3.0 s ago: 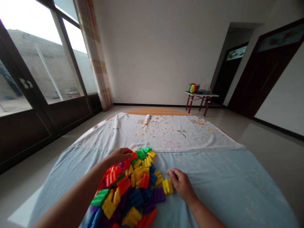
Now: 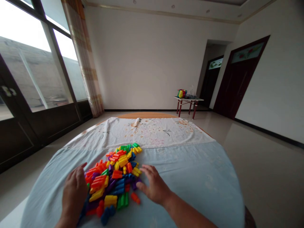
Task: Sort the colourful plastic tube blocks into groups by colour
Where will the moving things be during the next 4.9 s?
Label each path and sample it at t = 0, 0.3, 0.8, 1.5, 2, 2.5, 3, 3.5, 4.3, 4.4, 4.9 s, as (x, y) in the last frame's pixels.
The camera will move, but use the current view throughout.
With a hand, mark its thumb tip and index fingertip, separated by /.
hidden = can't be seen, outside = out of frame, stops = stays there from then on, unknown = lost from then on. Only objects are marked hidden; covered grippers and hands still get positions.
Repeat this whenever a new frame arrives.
left hand: (84, 170)/(90, 165) (148, 178)/(153, 187) (160, 192)/(161, 201) (173, 218)/(170, 223) unknown
right hand: (137, 187)/(139, 171) (157, 173)/(155, 175) (158, 172)/(157, 176) (159, 175)/(157, 179) (157, 191)/(157, 195) (156, 187)/(157, 192) (160, 188)/(161, 195) (161, 187)/(162, 193) (160, 186)/(163, 193) (160, 187)/(163, 194) (110, 178)/(110, 178)

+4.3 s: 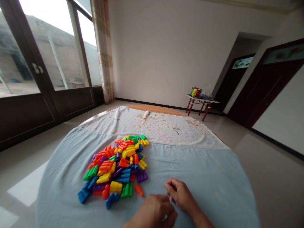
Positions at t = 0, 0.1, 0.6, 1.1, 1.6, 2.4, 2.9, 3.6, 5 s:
pile of colourful plastic tube blocks: (116, 166) (116, 166) (116, 166) (120, 162) (130, 174) (136, 170) (146, 166) (146, 166) (144, 163)
left hand: (170, 214)/(170, 220) (153, 192)/(156, 196) (85, 157)/(90, 153) (89, 158)/(92, 156) (91, 157)/(91, 155) (90, 156)/(90, 155) (91, 156)/(91, 154) (107, 152)/(108, 149) (111, 153)/(109, 148)
right hand: (164, 184)/(166, 191) (165, 184)/(166, 192) (117, 164)/(117, 165) (89, 163)/(94, 157) (126, 166)/(126, 161) (93, 216)/(101, 193) outside/(101, 221) (112, 179)/(113, 174) (139, 136)/(141, 134)

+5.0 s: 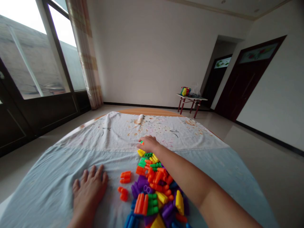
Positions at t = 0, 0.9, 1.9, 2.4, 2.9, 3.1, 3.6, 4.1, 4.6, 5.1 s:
pile of colourful plastic tube blocks: (153, 190) (166, 195) (163, 178) (161, 177) (156, 184) (159, 189) (165, 192) (157, 191) (156, 183) (158, 185)
left hand: (105, 174)/(102, 166) (108, 172)/(106, 166) (150, 146)/(149, 143) (120, 158)/(120, 157) (114, 179)/(116, 174) (115, 179)/(117, 174) (117, 179)/(118, 172) (116, 177)/(118, 172) (144, 164)/(141, 156) (141, 175)/(143, 170)
right hand: (138, 148)/(140, 144) (165, 150)/(162, 148) (198, 200)/(193, 189) (174, 172)/(170, 168) (155, 150)/(155, 145) (157, 151)/(153, 147) outside/(158, 187) (170, 208)/(166, 172) (169, 212)/(163, 180) (177, 177)/(173, 171)

